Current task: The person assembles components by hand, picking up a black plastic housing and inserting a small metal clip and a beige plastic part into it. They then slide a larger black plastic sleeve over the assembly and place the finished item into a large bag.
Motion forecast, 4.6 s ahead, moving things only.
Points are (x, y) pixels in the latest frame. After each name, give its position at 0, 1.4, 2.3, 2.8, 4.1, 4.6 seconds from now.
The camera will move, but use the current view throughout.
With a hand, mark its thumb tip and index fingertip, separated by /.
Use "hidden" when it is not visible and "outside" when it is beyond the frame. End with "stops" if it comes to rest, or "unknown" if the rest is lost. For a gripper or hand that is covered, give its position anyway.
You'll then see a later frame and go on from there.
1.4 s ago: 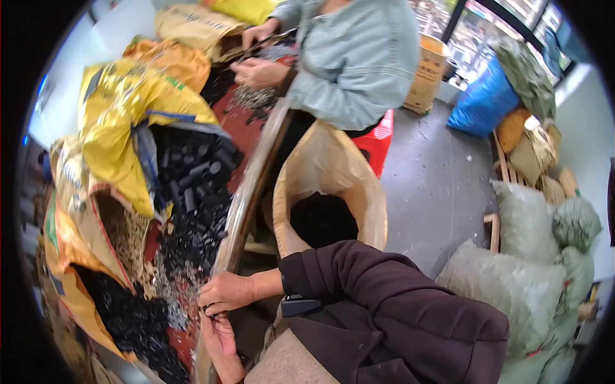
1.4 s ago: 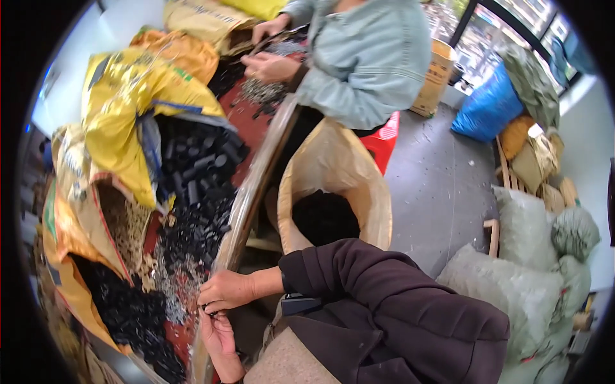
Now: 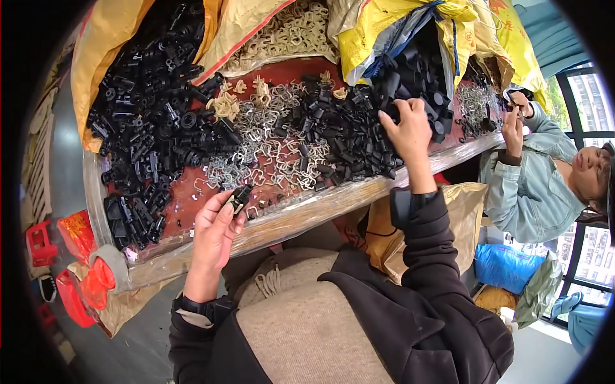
black plastic housing: (239, 198) (279, 217) (277, 215) (271, 213) (263, 212) (276, 197)
black plastic sleeve with strap: hidden (309, 208) (303, 214) (302, 215) (365, 116) (365, 116)
beige plastic part: (234, 204) (271, 219) (283, 205) (269, 207) hidden (276, 205)
left hand: (229, 205)/(236, 191) (270, 219)/(273, 207) (280, 217)/(281, 207) (285, 225)/(263, 182) (269, 209)/(270, 195) (270, 201)/(279, 193)
right hand: (394, 109)/(399, 102) (304, 230)/(296, 200) (296, 231)/(290, 197) (299, 234)/(290, 196) (284, 213)/(265, 197) (290, 195)/(291, 189)

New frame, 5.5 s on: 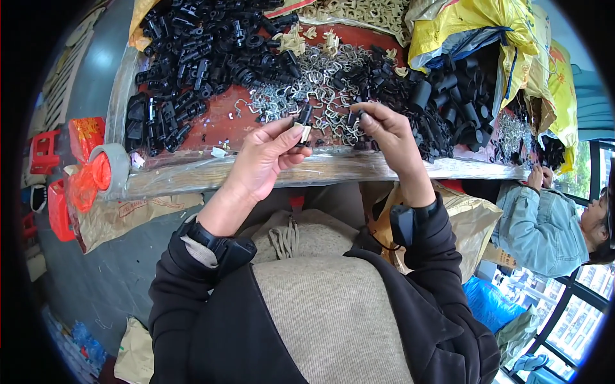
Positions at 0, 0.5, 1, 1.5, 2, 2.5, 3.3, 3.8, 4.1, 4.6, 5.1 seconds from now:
black plastic housing: (302, 125) (321, 133) (329, 143) (326, 135) (330, 134) (319, 150) hidden hidden hidden hidden hidden
black plastic sleeve with strap: (421, 94) (421, 94) (421, 94) (400, 113) (372, 139) (353, 155) (347, 162) (353, 183) (360, 185) (464, 251) hidden
beige plastic part: (303, 132) (319, 144) (326, 141) (321, 139) (321, 136) (318, 148) hidden hidden hidden hidden hidden
small black plastic button: (355, 117) (335, 146) (333, 139) hidden hidden hidden hidden hidden hidden hidden hidden
left hand: (296, 129)/(304, 125) (315, 141)/(323, 134) (323, 143)/(331, 140) (323, 139)/(329, 143) (324, 136)/(326, 132) (325, 152)/(327, 146) (328, 156)/(329, 153) (334, 174)/(328, 140) (334, 189)/(335, 145) (289, 116)/(285, 92) (283, 79)/(293, 66)
right hand: (361, 120)/(356, 112) (335, 151)/(337, 123) (334, 150)/(333, 134) (405, 100)/(420, 85) (376, 145)/(372, 116) (347, 172)/(340, 141) (335, 179)/(329, 145) (359, 223)/(316, 160) (374, 207)/(340, 158) (472, 243)/(475, 222) (357, 156)/(356, 145)

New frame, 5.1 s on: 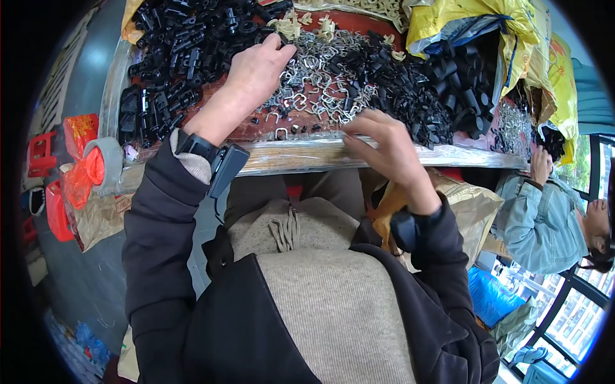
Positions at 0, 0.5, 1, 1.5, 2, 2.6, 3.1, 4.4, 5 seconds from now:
black plastic housing: hidden (237, 69) (266, 115) (267, 108) (259, 105) (264, 101) (271, 101) (315, 126) (295, 111)
small metal clip: hidden hidden (296, 117) (295, 109) (286, 106) (292, 106) (299, 97) hidden (298, 89)
left hand: (276, 65)/(287, 52) (248, 73)/(241, 65) (291, 117)/(290, 110) (291, 108)/(292, 111) (286, 103)/(287, 108) (290, 100)/(290, 103) (293, 102)/(293, 99) (310, 132)/(323, 131) (285, 114)/(297, 113)
right hand: (354, 141)/(352, 130) (298, 106)/(296, 100) (302, 112)/(298, 113) (298, 112)/(294, 114) (289, 110)/(288, 112) (295, 105)/(293, 109) (308, 101)/(306, 104) (318, 141)/(322, 138) (356, 74)/(361, 65)

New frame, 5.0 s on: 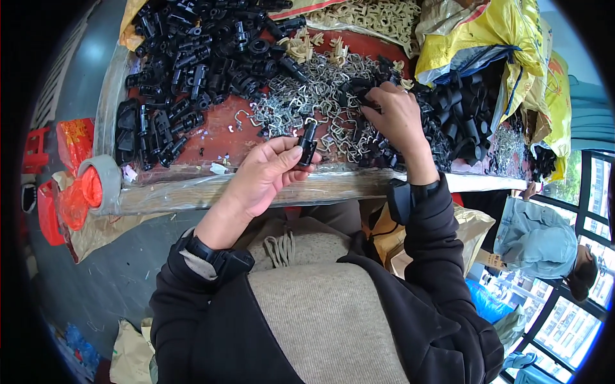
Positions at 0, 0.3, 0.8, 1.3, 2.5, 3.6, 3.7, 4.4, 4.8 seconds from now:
black plastic housing: (307, 145) (303, 144) (301, 138) (302, 138) (317, 140) (330, 157) (330, 158) (318, 142) (321, 144)
beige plastic part: hidden hidden hidden (344, 79) (337, 152) hidden hidden (393, 104) (376, 132)
left hand: (297, 148)/(309, 146) (294, 147)/(305, 144) (291, 143)/(302, 140) (291, 142)/(302, 139) (305, 144)/(321, 136) (319, 163)/(330, 158) (319, 163)/(330, 159) (308, 152)/(316, 146) (308, 151)/(319, 146)
right hand: (366, 103)/(371, 94) (343, 85)/(348, 79) (338, 84)/(346, 79) (344, 86)/(351, 84) (337, 146)/(333, 149) (337, 168)/(342, 166) (341, 167)/(345, 164) (401, 104)/(401, 101) (390, 122)/(391, 120)

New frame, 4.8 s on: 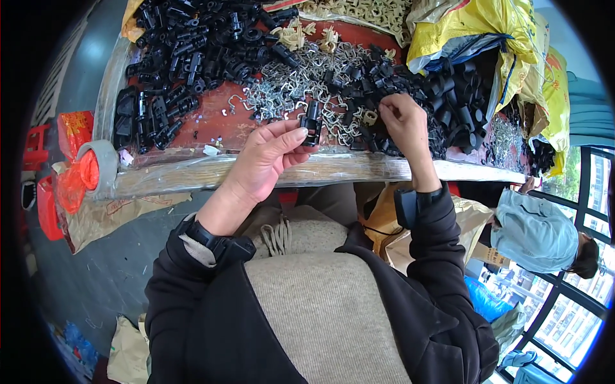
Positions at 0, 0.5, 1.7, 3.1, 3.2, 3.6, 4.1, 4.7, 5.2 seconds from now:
black plastic housing: (311, 124) (316, 129) (316, 135) (327, 143) (325, 143) (328, 160) (339, 145) (326, 150) (327, 148)
beige plastic part: (369, 117) (344, 127) (313, 144) hidden hidden hidden (328, 150) (315, 147) (316, 145)
left hand: (298, 130)/(309, 126) (304, 135)/(314, 128) (308, 142)/(314, 139) (316, 150)/(324, 141) (315, 149)/(323, 143) (321, 153)/(332, 155) (330, 145)/(333, 141) (316, 147)/(322, 138) (321, 146)/(323, 137)
right hand: (383, 107)/(384, 105) (351, 125)/(351, 125) (368, 127)/(376, 122) (330, 153)/(331, 136) (329, 154)/(333, 136) (336, 166)/(345, 148) (458, 119)/(470, 114) (449, 110)/(456, 97) (445, 102)/(463, 81)

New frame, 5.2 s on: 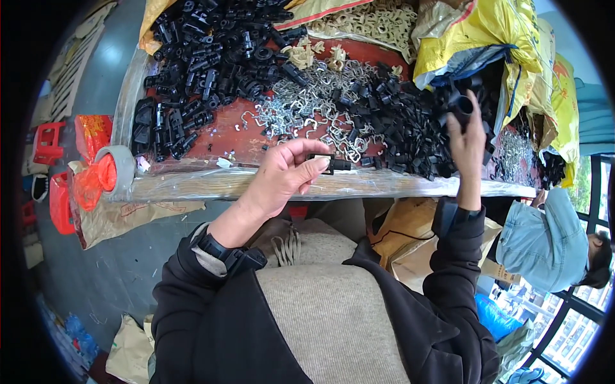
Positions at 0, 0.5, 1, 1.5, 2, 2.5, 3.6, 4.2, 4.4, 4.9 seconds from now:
black plastic housing: (332, 164) (319, 169) (310, 172) hidden hidden hidden hidden hidden hidden hidden
beige plastic part: (322, 161) (312, 166) (309, 167) hidden hidden hidden hidden hidden hidden hidden
black plastic sleeve with strap: (460, 108) (359, 173) (342, 179) (347, 192) (341, 194) (472, 244) hidden hidden hidden hidden
black plastic housing: hidden hidden hidden hidden hidden hidden (261, 105) (284, 139) (290, 133) (299, 134)
left hand: (325, 162)/(328, 153) (316, 168)/(316, 155) (314, 173)/(313, 163) (321, 183)/(322, 175) (322, 175)/(318, 156) (300, 120)/(294, 100) (261, 107)/(266, 105) (295, 152)/(293, 142) (309, 145)/(305, 136) (320, 138)/(317, 138)
right hand: (448, 117)/(466, 94) (367, 144)/(344, 168) (361, 149)/(330, 163) (367, 163)/(335, 173) (355, 198)/(329, 150) (482, 244)/(478, 212) (340, 135)/(342, 128) (336, 131)/(336, 127) (331, 132)/(337, 128) (329, 136)/(323, 140)

